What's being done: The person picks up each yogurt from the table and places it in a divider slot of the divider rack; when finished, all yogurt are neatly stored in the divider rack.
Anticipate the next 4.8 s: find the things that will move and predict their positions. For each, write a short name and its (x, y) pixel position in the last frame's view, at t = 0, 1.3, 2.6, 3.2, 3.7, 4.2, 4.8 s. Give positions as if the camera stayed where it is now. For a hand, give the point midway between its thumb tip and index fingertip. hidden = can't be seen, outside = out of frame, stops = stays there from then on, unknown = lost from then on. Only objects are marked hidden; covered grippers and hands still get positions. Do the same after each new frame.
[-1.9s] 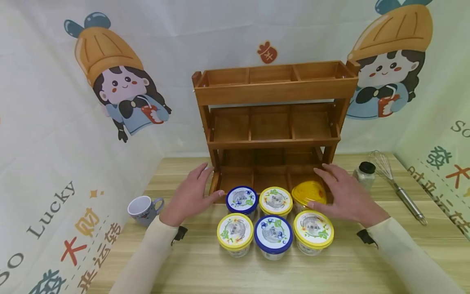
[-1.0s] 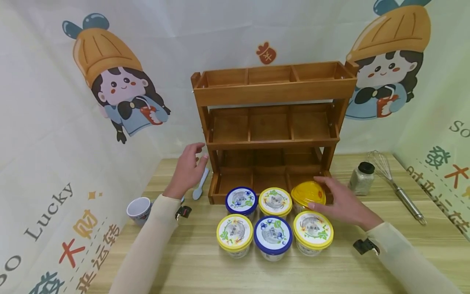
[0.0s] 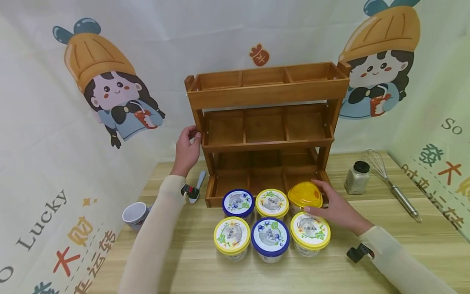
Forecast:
yogurt cup with solid yellow domed lid: (305, 198) (311, 185) (306, 175) stops
right hand: (297, 190) (305, 176) (301, 167) (301, 169) (309, 169) (310, 180) (301, 203)

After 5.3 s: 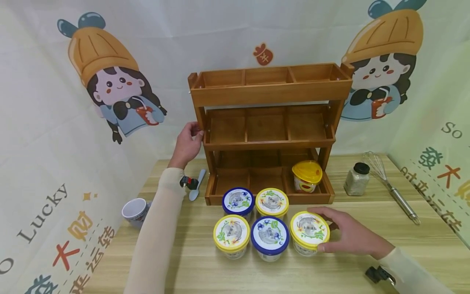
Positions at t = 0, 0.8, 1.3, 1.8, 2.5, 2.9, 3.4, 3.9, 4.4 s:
yogurt cup with yellow-rimmed white lid: (308, 233) (315, 218) (312, 194) (300, 177) (286, 169) (277, 168) (268, 169) (266, 171) (266, 173)
right hand: (301, 221) (306, 208) (304, 185) (293, 171) (281, 165) (273, 164) (263, 165) stops

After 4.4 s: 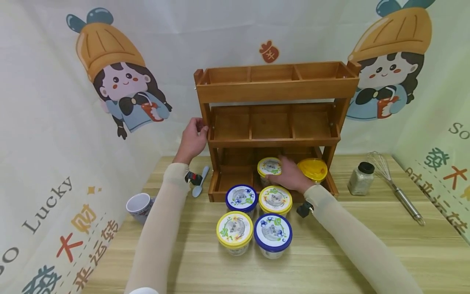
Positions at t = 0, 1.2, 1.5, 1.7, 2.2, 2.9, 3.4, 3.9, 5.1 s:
yogurt cup with yellow-rimmed white lid: (275, 202) (275, 202) (275, 202) (275, 202) (276, 202) (275, 201) (279, 200) (280, 192) (249, 163)
right hand: (265, 164) (275, 175) (279, 184) (279, 189) (273, 193) (271, 194) (274, 193) (275, 184) (247, 158)

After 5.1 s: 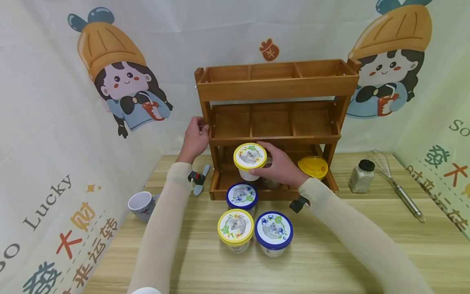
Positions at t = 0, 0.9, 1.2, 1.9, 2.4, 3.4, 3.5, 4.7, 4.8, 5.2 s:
yogurt cup with yellow-rimmed white lid: (250, 161) (233, 167) (231, 169) stops
right hand: (247, 156) (231, 163) (229, 165) (227, 168) (234, 163) (258, 192) (259, 198) (270, 223) (270, 223) (273, 219)

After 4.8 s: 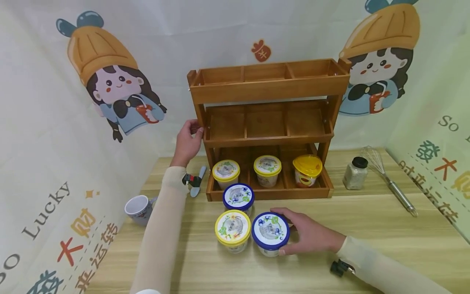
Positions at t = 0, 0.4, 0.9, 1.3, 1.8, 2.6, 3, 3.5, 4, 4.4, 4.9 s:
yogurt cup with blue-rimmed white lid: (270, 234) (275, 229) (280, 223) (289, 209) (302, 173) (311, 121) (309, 113) (311, 118) stops
right hand: (266, 223) (269, 218) (275, 213) (284, 200) (295, 167) (304, 118) (300, 111) (303, 118) (311, 124) (313, 137) (294, 161)

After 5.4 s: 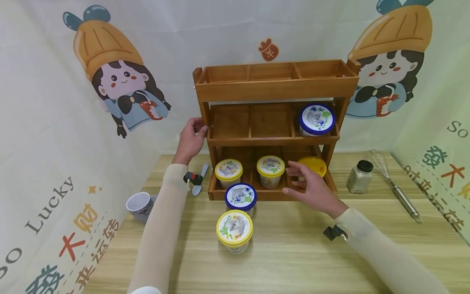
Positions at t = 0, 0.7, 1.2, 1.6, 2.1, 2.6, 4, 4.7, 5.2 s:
yogurt cup with blue-rimmed white lid: (241, 199) (241, 199) (240, 199) (240, 199) (246, 198) (253, 191) (270, 125) stops
right hand: (276, 174) (250, 187) (241, 193) (236, 194) (241, 193) (249, 186) (264, 126) stops

